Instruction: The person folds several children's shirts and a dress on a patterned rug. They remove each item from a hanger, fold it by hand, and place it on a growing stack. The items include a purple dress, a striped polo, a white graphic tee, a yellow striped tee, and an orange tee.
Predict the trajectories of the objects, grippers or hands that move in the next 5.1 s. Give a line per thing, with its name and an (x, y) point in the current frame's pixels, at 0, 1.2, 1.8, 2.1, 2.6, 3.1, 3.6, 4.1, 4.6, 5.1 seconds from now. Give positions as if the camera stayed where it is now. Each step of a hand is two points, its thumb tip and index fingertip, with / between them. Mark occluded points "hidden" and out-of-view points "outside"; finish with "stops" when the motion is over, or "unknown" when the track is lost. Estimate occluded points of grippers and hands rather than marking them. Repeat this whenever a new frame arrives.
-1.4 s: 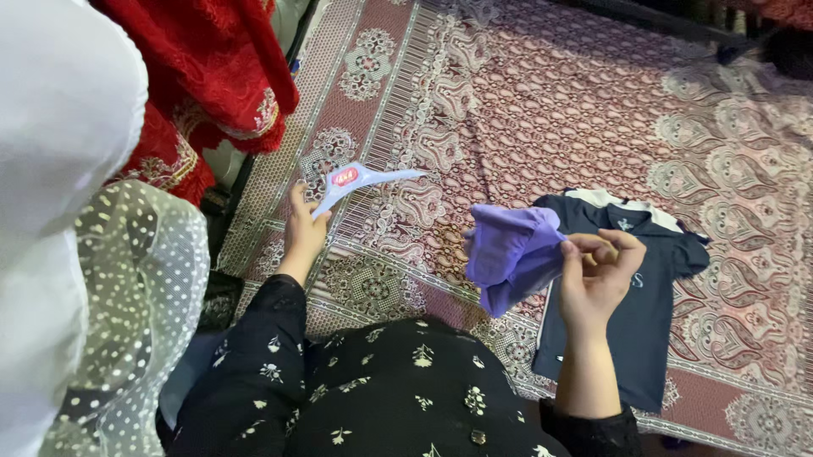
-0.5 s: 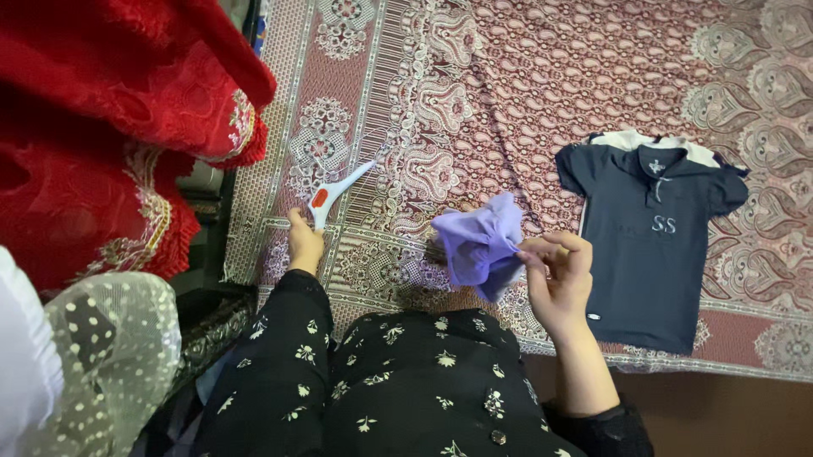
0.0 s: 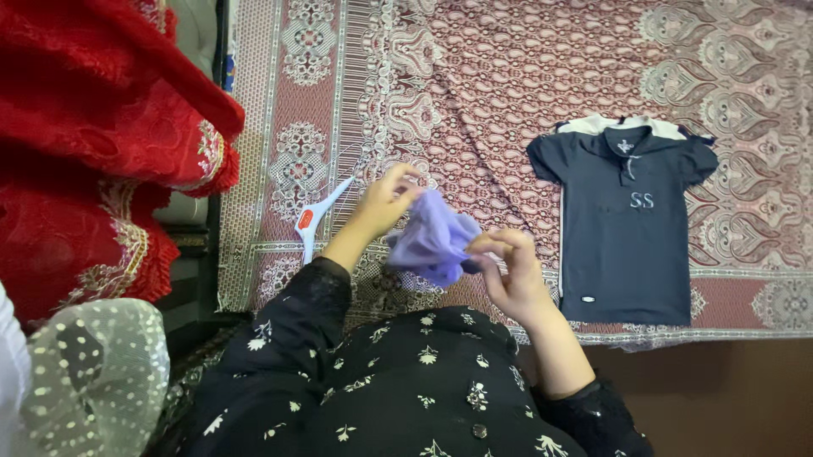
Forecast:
purple dress: (434, 239) (503, 299) (566, 261) (538, 278) (614, 194) (566, 251) (554, 267) (549, 288) (599, 360) (561, 297)
left hand: (418, 193)/(413, 178) (515, 252)/(488, 199) (582, 292)/(617, 246) (582, 296)/(628, 266) (550, 216)/(529, 174) (557, 203)/(539, 151) (599, 234)/(615, 209) (542, 273)/(561, 189) (523, 262)/(569, 202) (491, 220)/(526, 179)
right hand: (481, 257)/(494, 235) (533, 341)/(562, 327) (606, 232)/(630, 199) (555, 249)/(568, 195) (697, 223)/(712, 163) (662, 235)/(669, 177) (600, 251)/(679, 152) (611, 265)/(671, 188) (701, 366)/(812, 290) (724, 323)/outside

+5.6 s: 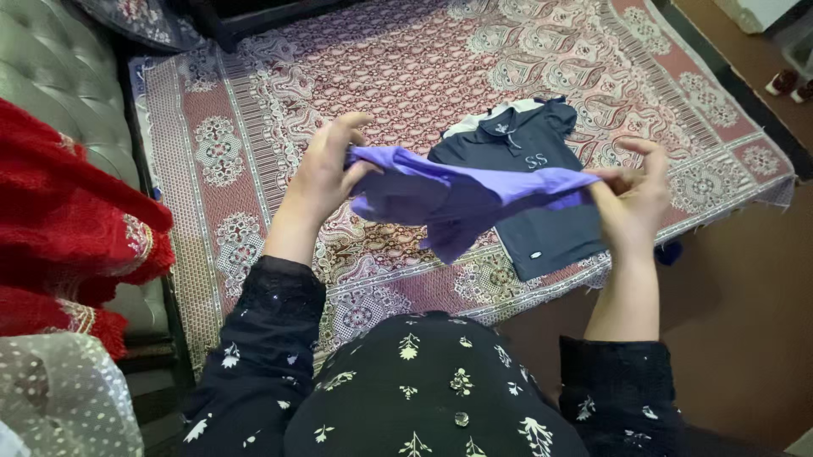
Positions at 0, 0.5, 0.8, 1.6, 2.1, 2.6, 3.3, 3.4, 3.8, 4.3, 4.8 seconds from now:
purple dress: (457, 197) (556, 200) (620, 194) (571, 153) (531, 178) (526, 186) (535, 195) (536, 193) (546, 189) stops
left hand: (370, 167)/(364, 124) (512, 196)/(511, 152) (561, 194)/(574, 157) (504, 112)/(504, 92) (497, 208)/(480, 197) (512, 254)/(483, 234) (507, 276)/(481, 259) (506, 273)/(485, 254) (528, 233)/(512, 209) (575, 223)/(570, 184) (742, 330)/(795, 277)
right hand: (592, 176)/(624, 146) (700, 155)/(751, 151) (763, 167)/outside (620, 89)/(647, 60) (583, 195)/(596, 174) (601, 229)/(613, 195) (622, 229)/(641, 208) (616, 230)/(638, 210) (600, 227)/(628, 204) (665, 244)/(719, 230) outside

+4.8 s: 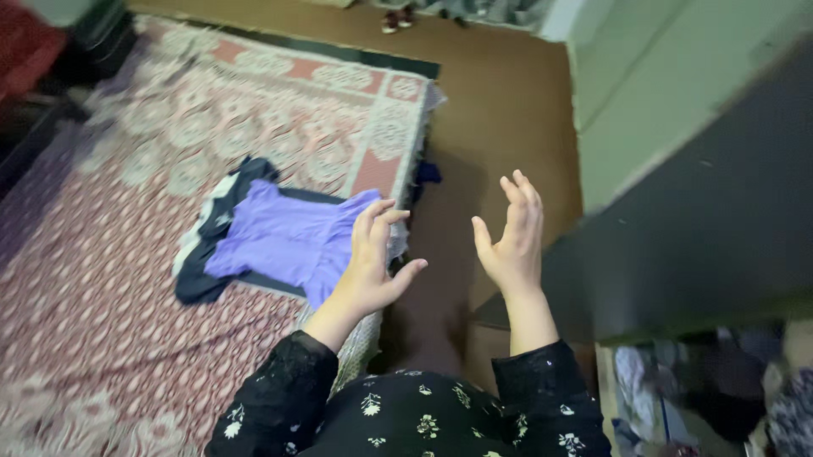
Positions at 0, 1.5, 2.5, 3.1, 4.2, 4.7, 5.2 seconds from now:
left hand: (421, 264)/(402, 213) outside unknown
right hand: (477, 220)/(506, 180) outside unknown

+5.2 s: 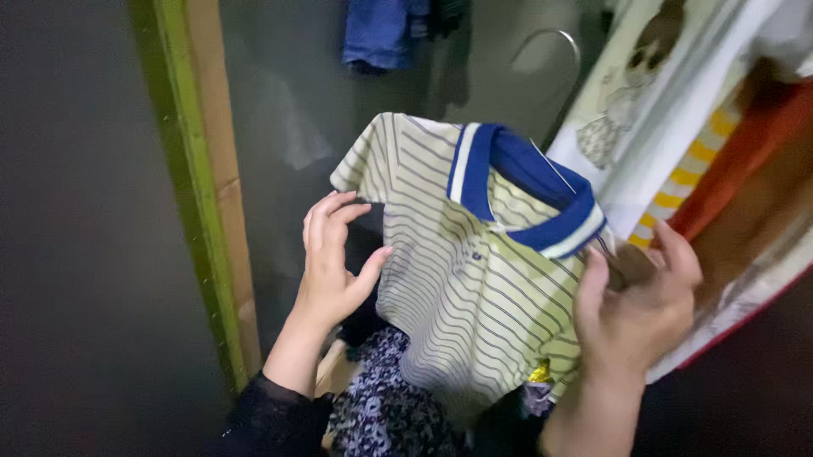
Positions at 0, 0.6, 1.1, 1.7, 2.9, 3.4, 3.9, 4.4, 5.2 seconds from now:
striped polo with blue collar: (470, 273) outside outside outside hidden hidden hidden hidden hidden
metal wire hanger: (540, 149) outside outside hidden hidden hidden hidden hidden hidden
right hand: (595, 247)/(658, 235) outside outside outside unknown

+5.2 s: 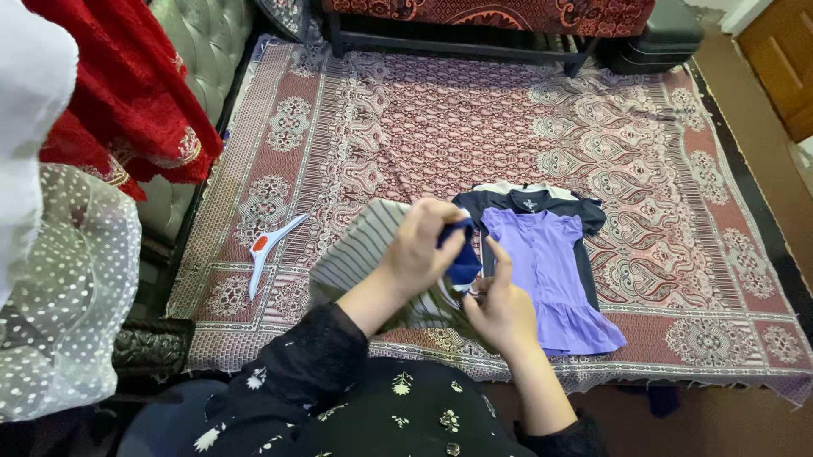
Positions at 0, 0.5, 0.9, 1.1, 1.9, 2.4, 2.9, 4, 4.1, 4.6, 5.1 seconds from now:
striped polo with blue collar: (394, 264) (410, 257) (429, 264) (417, 266) (417, 276) (425, 278) (428, 273) (461, 299) (460, 298) (421, 279) (440, 264)
left hand: (461, 233)/(455, 212) (511, 290)/(520, 266) (418, 204)/(405, 182) (410, 192)/(393, 162) (441, 157)/(444, 139) (431, 194)/(433, 177) (407, 188)/(397, 171) (452, 214)/(447, 191) (443, 213)/(446, 191) (483, 244)/(491, 225) (455, 229)/(453, 206)
right hand: (468, 294)/(495, 240) (488, 282)/(532, 236) (496, 280)/(551, 235) (487, 284)/(538, 235) (461, 294)/(503, 242) (488, 289)/(538, 244) (492, 294)/(536, 244) (519, 311)/(565, 257) (517, 310)/(560, 256) (499, 305)/(541, 253) (501, 285)/(555, 244)

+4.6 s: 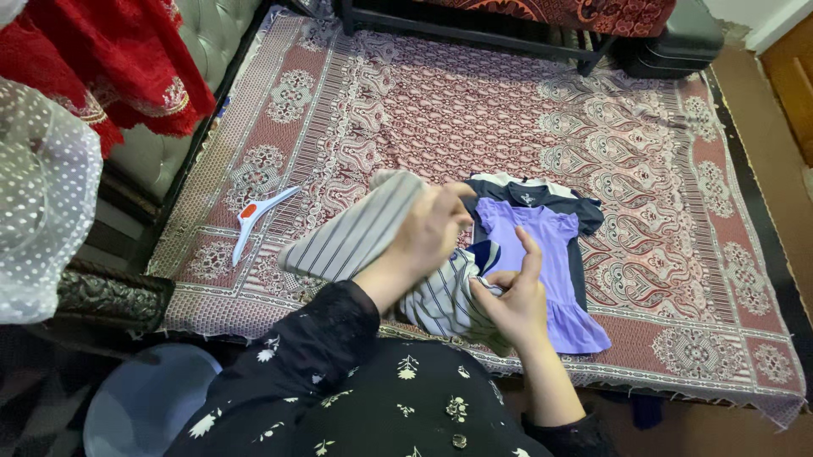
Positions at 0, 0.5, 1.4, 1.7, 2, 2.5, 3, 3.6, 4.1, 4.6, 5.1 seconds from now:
striped polo with blue collar: (394, 248) (413, 233) (387, 244) (373, 229) (392, 252) (417, 237) (419, 235) (466, 236) (419, 264) (418, 257) (415, 255)
metal wire hanger: hidden hidden hidden (398, 174) hidden hidden hidden (398, 211) (392, 184) (396, 187) (388, 181)
left hand: (460, 216)/(468, 195) (430, 195)/(427, 168) (401, 174)/(388, 152) (426, 246)/(442, 226) (371, 195)/(364, 174) (304, 170)/(296, 143) (301, 175)/(299, 162) (380, 259)/(394, 228) (388, 220)/(398, 183) (380, 215)/(387, 182) (366, 211)/(379, 172)
right hand: (473, 283)/(520, 233) (476, 262)/(536, 223) (443, 273)/(500, 232) (450, 272)/(508, 235) (470, 274)/(529, 242) (491, 274)/(554, 244) (494, 273)/(556, 245) (506, 261)/(566, 240) (472, 274)/(520, 237) (477, 274)/(519, 234) (514, 253)/(558, 243)

